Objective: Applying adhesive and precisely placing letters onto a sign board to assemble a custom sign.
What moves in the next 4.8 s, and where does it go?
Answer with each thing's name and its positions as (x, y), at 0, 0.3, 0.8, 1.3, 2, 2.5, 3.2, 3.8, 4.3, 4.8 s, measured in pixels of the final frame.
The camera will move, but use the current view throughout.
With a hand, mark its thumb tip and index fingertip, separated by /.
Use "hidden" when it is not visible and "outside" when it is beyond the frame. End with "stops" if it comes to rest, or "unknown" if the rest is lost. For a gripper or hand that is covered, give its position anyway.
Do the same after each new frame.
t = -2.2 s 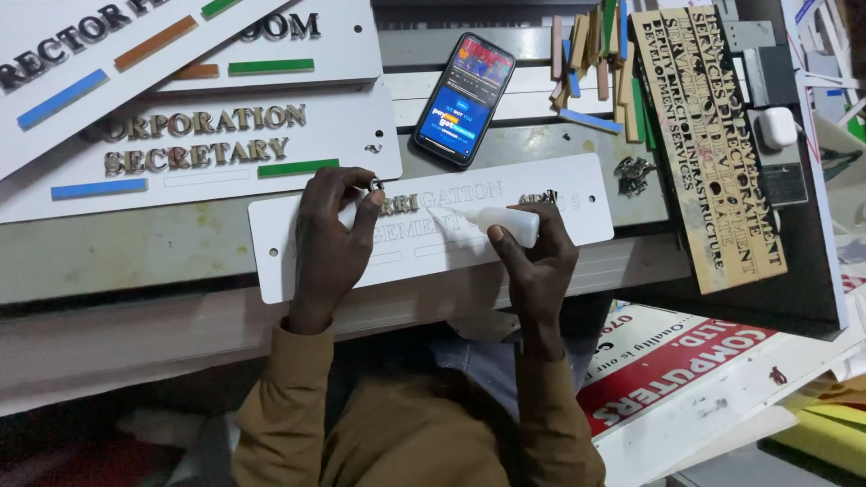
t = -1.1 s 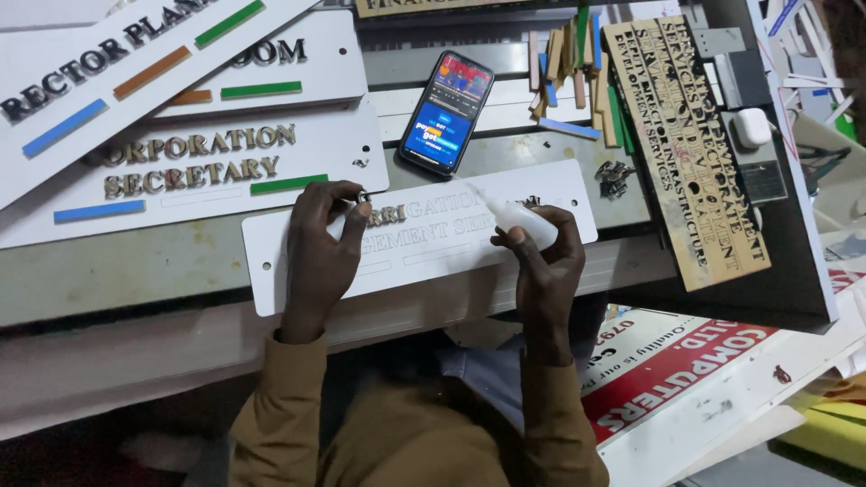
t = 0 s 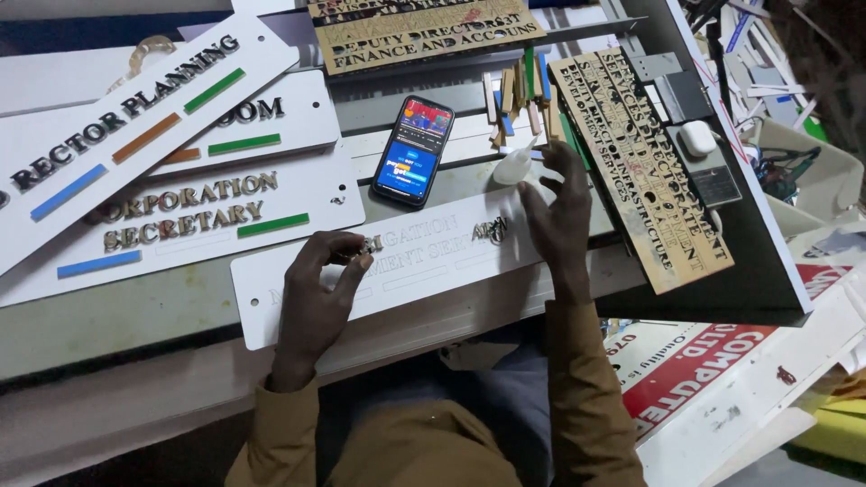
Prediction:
cut-out letter G: (367, 249) (378, 258) (395, 284) (393, 270) (388, 235) stops
left hand: (368, 254)/(362, 239) (382, 263)/(376, 248) (398, 292)/(396, 274) (395, 287)/(389, 262) (382, 252)/(368, 227) (384, 256)/(375, 233) (386, 260)/(377, 238) stops
right hand: (520, 183)/(552, 142) (456, 240)/(455, 227) (403, 289)/(393, 271) (399, 277)/(393, 264) (400, 244)/(388, 227) stops

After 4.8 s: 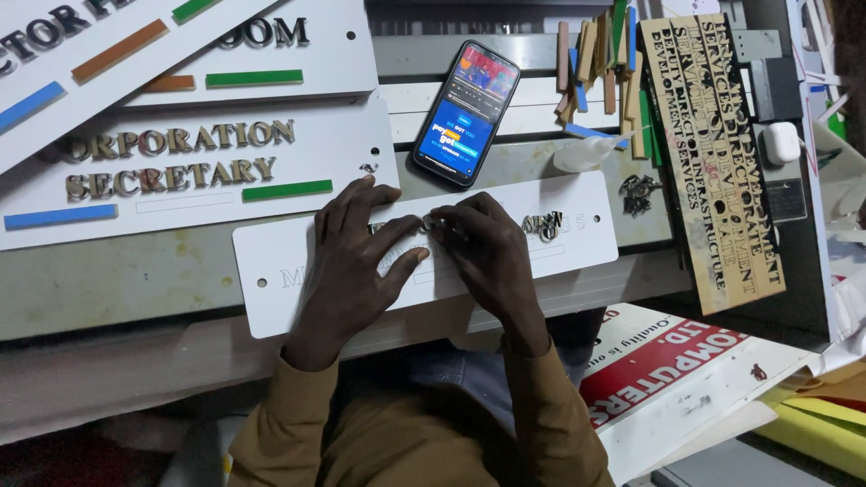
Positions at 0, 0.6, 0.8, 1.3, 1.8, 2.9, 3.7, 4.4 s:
small white glue bottle: (580, 154) (580, 154) (580, 154) (580, 154) (580, 154) (580, 154) (580, 154) (535, 229)
cut-out letter A: (529, 223) (529, 223) (529, 223) (529, 223) (529, 223) (529, 223) (533, 222) (381, 235)
left hand: (427, 251)/(417, 229) (428, 252)/(418, 228) (428, 252)/(418, 226) (428, 252)/(417, 228) (427, 254)/(416, 217) (425, 253)/(402, 196) (525, 235)/(533, 216) (387, 250)/(382, 233)
right hand: (437, 231)/(428, 212) (437, 233)/(428, 213) (438, 233)/(427, 213) (436, 233)/(427, 213) (443, 233)/(436, 211) (548, 255)/(545, 242) (578, 184)/(623, 144) (530, 241)/(550, 209)

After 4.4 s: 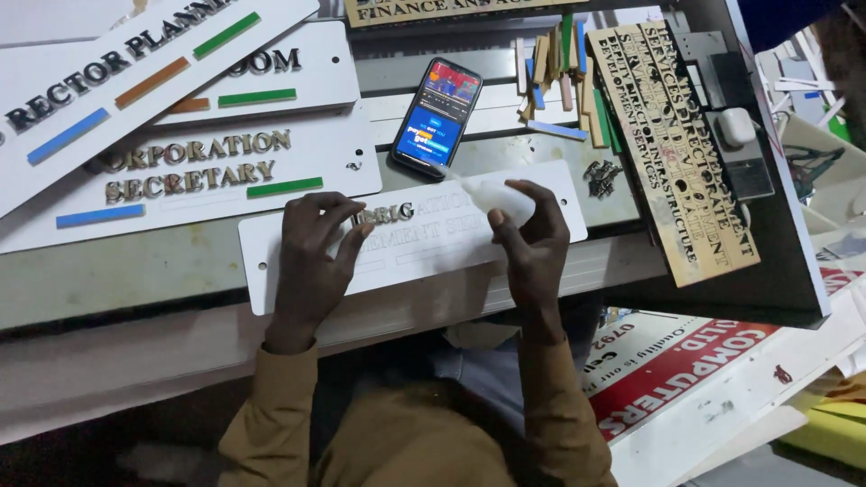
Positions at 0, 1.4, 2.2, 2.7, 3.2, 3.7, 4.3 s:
small white glue bottle: (498, 200) (487, 219) stops
cut-out letter A: (363, 211) (376, 195) stops
left hand: (368, 224)/(363, 210) (382, 206)/(377, 194) stops
right hand: (493, 209)/(510, 182) (479, 222)/(496, 206) (476, 223)/(493, 206) (480, 225)/(497, 208) (486, 231)/(505, 215) (474, 235)/(493, 215) (480, 233)/(503, 215)

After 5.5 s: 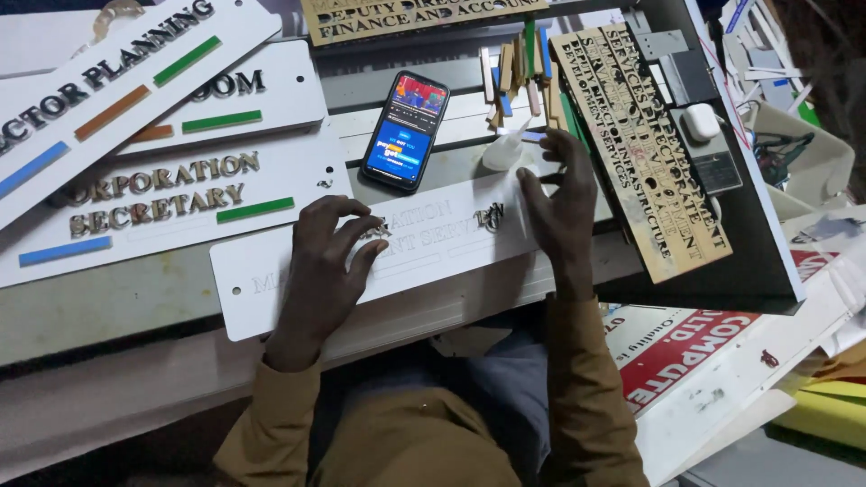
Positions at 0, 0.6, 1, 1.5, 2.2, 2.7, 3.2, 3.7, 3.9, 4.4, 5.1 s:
cut-out letter A: (383, 233) (393, 236) (398, 232) (395, 220) stops
right hand: (521, 170)/(548, 131) (407, 243)/(400, 240) (406, 237)/(407, 236) (406, 231)/(405, 220) (410, 234)/(403, 220) (409, 237)/(402, 219) (408, 233)/(401, 218) (407, 233)/(401, 219) (408, 235)/(402, 219) (408, 233)/(402, 218) (415, 232)/(401, 222)

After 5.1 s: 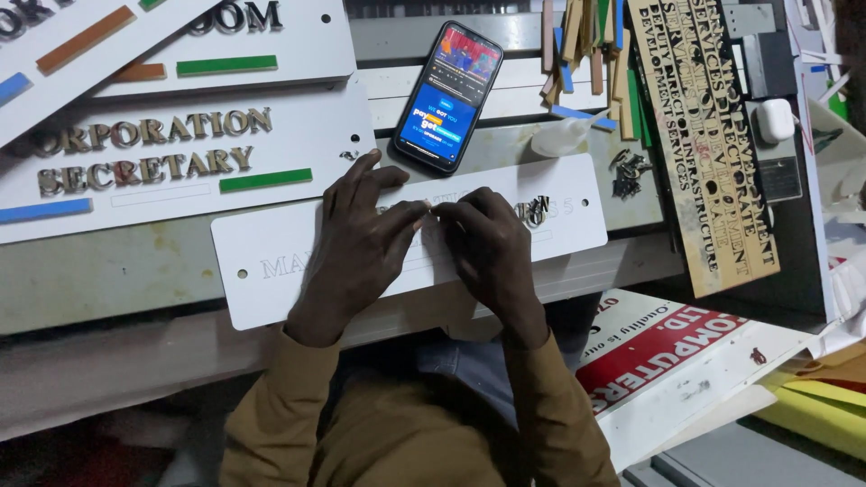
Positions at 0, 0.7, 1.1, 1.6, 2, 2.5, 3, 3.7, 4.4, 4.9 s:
left hand: (421, 221)/(424, 213) (427, 232)/(425, 212) (420, 241)/(415, 205) (428, 238)/(423, 215) (427, 239)/(424, 216) (427, 237)/(423, 216) (426, 238)/(423, 215) (426, 237)/(423, 216) (426, 239)/(425, 207) (425, 239)/(420, 194)

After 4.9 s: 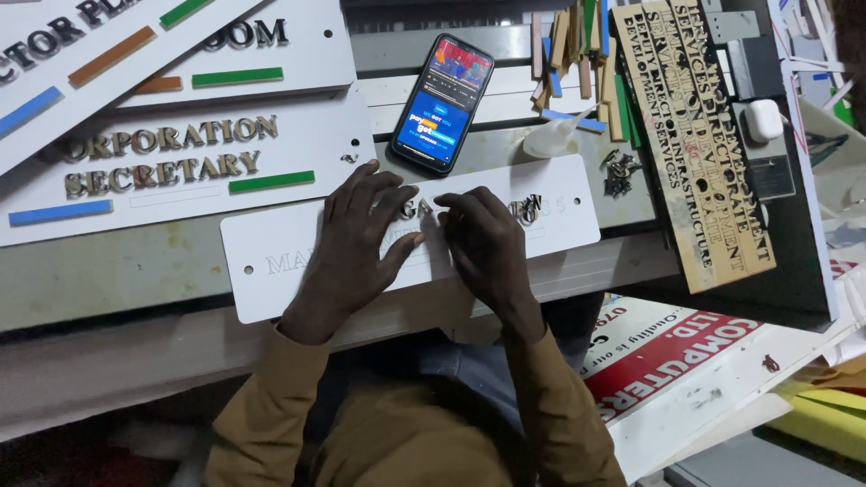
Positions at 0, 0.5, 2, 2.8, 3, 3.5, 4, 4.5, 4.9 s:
small white glue bottle: (549, 138) (549, 138) (549, 138) (549, 138) (549, 138) (549, 138) (549, 138) (547, 140) (541, 207)
cut-out letter T: (517, 208) (517, 208) (492, 223) (440, 234) (456, 244) (473, 246) (426, 233) (411, 222) (410, 219)
left hand: (420, 236)/(415, 192) (457, 235)/(453, 207) (491, 227)/(489, 217) (443, 252)/(440, 239) (458, 262)/(457, 247) (479, 262)/(476, 245) (428, 245)/(423, 231) (416, 238)/(408, 220) (413, 234)/(405, 219)
right hand: (444, 220)/(432, 202) (549, 225)/(550, 209) (513, 230)/(511, 225) (489, 237)/(486, 223) (467, 247)/(469, 228) (483, 249)/(480, 238) (584, 199)/(589, 185) (543, 152)/(561, 118) (528, 217)/(555, 196)

